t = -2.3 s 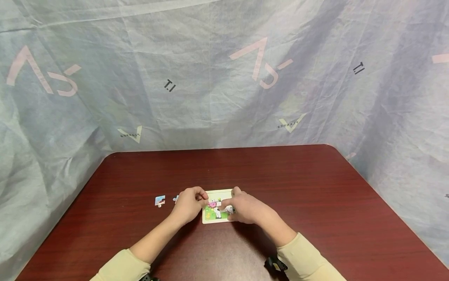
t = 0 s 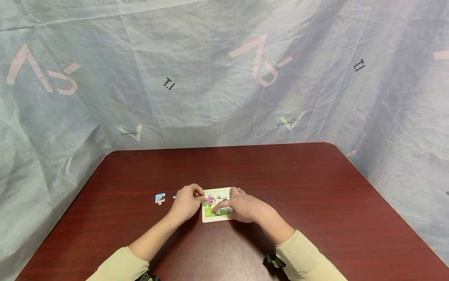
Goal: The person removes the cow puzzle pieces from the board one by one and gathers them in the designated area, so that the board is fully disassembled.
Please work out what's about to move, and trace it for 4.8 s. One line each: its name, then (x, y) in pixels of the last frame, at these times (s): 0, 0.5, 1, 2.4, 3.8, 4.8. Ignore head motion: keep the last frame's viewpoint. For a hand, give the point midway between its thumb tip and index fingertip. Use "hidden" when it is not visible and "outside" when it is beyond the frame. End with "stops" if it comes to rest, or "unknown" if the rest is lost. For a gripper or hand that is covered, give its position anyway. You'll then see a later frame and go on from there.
pink cow-face puzzle piece: (209, 200) (199, 202) (185, 204) (159, 211) hidden (159, 212)
left hand: (206, 197) (197, 199) (182, 201) (157, 209) (178, 203) (208, 201)

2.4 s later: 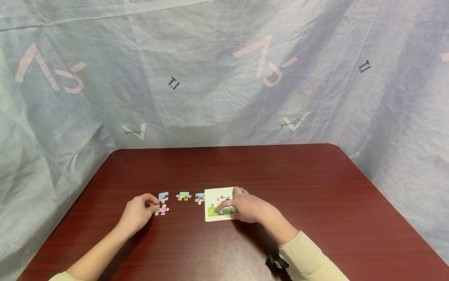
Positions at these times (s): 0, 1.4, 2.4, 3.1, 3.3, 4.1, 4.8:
left hand: (160, 207) (181, 202) (211, 200) (222, 203) stops

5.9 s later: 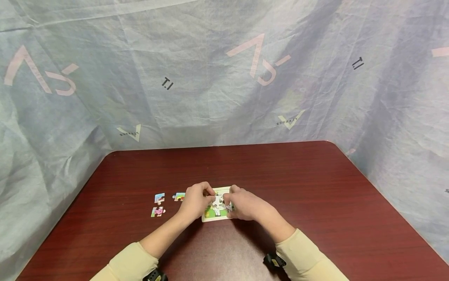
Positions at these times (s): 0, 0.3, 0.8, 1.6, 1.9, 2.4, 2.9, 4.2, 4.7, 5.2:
white center puzzle piece: (217, 201) (211, 200) (198, 203) (185, 208) (182, 210) (179, 212) stops
left hand: (217, 197) (210, 197) (198, 200) (185, 205) (181, 207) (179, 209) (178, 209) (188, 210) (206, 207) (218, 205)

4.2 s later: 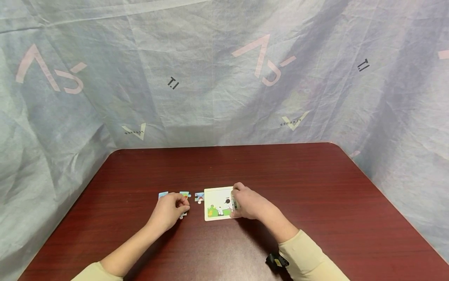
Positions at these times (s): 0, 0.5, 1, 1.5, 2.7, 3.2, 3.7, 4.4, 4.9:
black-spotted puzzle piece: (229, 201) (229, 201) (229, 201) (229, 201) (229, 201) (229, 201) (229, 201) (226, 199) (213, 200)
left hand: (191, 209) (209, 206) (221, 204) (225, 203) (227, 203) (227, 203) (227, 203) (222, 200) (211, 201)

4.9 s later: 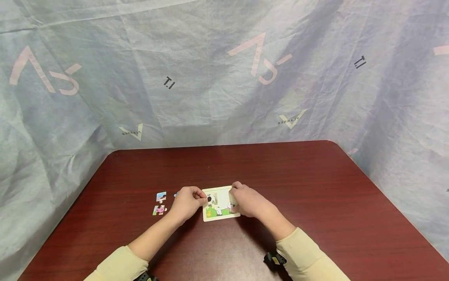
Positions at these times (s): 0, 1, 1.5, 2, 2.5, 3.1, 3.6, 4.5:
black-spotted puzzle piece: (211, 199) (196, 204) (196, 208) stops
left hand: (209, 200) (193, 207) (192, 211) (192, 211) (192, 211) (199, 210) (207, 211) (212, 215)

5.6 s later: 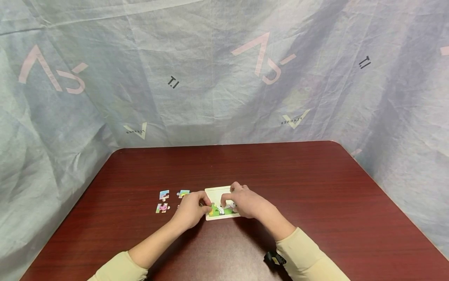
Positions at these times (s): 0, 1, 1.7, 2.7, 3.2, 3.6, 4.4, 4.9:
green and yellow corner puzzle piece: (213, 210) (202, 209) (184, 213) (161, 222) (158, 223) (158, 225) (161, 228) hidden
left hand: (213, 208) (202, 207) (183, 212) (161, 219) (158, 220) (158, 221) (175, 214) (198, 213)

